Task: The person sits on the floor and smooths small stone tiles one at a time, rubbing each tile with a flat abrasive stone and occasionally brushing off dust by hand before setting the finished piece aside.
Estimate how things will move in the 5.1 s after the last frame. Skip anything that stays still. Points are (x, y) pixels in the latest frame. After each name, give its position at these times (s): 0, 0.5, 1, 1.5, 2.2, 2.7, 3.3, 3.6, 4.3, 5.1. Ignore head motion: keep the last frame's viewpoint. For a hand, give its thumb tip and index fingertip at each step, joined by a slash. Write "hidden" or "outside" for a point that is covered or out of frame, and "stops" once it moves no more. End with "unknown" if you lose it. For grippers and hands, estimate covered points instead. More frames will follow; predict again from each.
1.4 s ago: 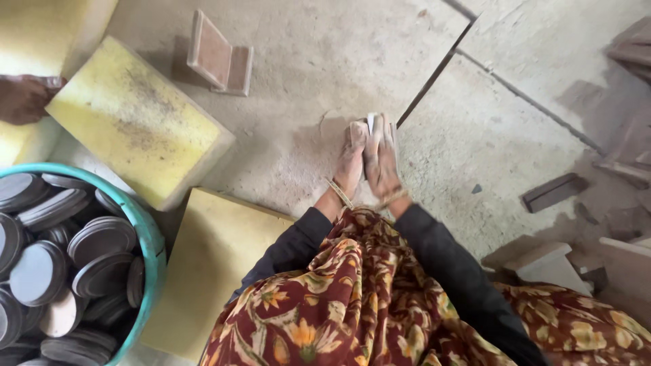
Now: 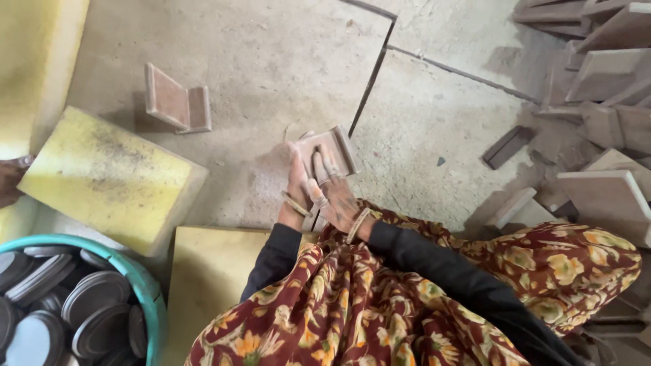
L-shaped pinkish stone tile: (325, 156) (329, 153) (320, 170) (330, 156) (330, 156) (331, 156) (332, 158) (343, 155) (350, 157) (351, 154)
thin flat abrasive piece: hidden hidden hidden (334, 140) hidden hidden (332, 135) (345, 131) (359, 145) (374, 161)
left hand: (294, 140)/(318, 131) (290, 152)/(310, 139) (303, 145)/(322, 135) (319, 141)/(322, 140) (324, 139)/(326, 141) (327, 152)/(330, 147) (341, 165)/(337, 149) (347, 179)/(342, 157) (351, 189)/(347, 170) (353, 191)/(347, 156)
right hand: (311, 178)/(317, 145) (285, 138)/(278, 109) (307, 117)/(312, 92) (337, 167)/(334, 138) (336, 150)/(331, 128) (336, 159)/(324, 134) (344, 148)/(335, 126) (350, 146)/(346, 142) (358, 184)/(351, 156) (369, 169)/(370, 149)

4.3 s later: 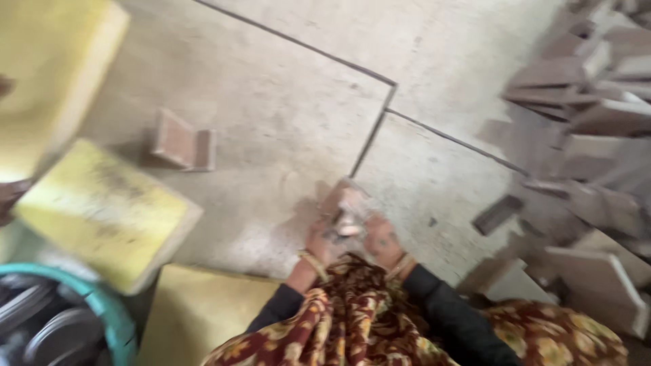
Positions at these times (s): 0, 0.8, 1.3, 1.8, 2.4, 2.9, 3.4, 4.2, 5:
L-shaped pinkish stone tile: (347, 206) (348, 203) (344, 203) (348, 204) (358, 206) (359, 207) (355, 198) (361, 206) (353, 197)
thin flat abrasive piece: (357, 195) (370, 212) (371, 211) (372, 210) (390, 222) (385, 221) (367, 232) hidden hidden
left hand: (345, 237)/(343, 218) (347, 240)/(344, 205) (340, 239)/(338, 211) (350, 233)/(353, 217) (365, 230)/(369, 209) (358, 225)/(370, 208) (357, 221)/(336, 176) (326, 191)/(347, 187) (340, 179)/(343, 177)
right hand: (353, 234)/(347, 207) (364, 219)/(366, 200) (365, 230)/(360, 209) (379, 232)/(379, 222) (387, 237)/(383, 225) (386, 233)/(382, 223) (371, 244)/(371, 242) (334, 178)/(337, 153) (346, 164)/(342, 155)

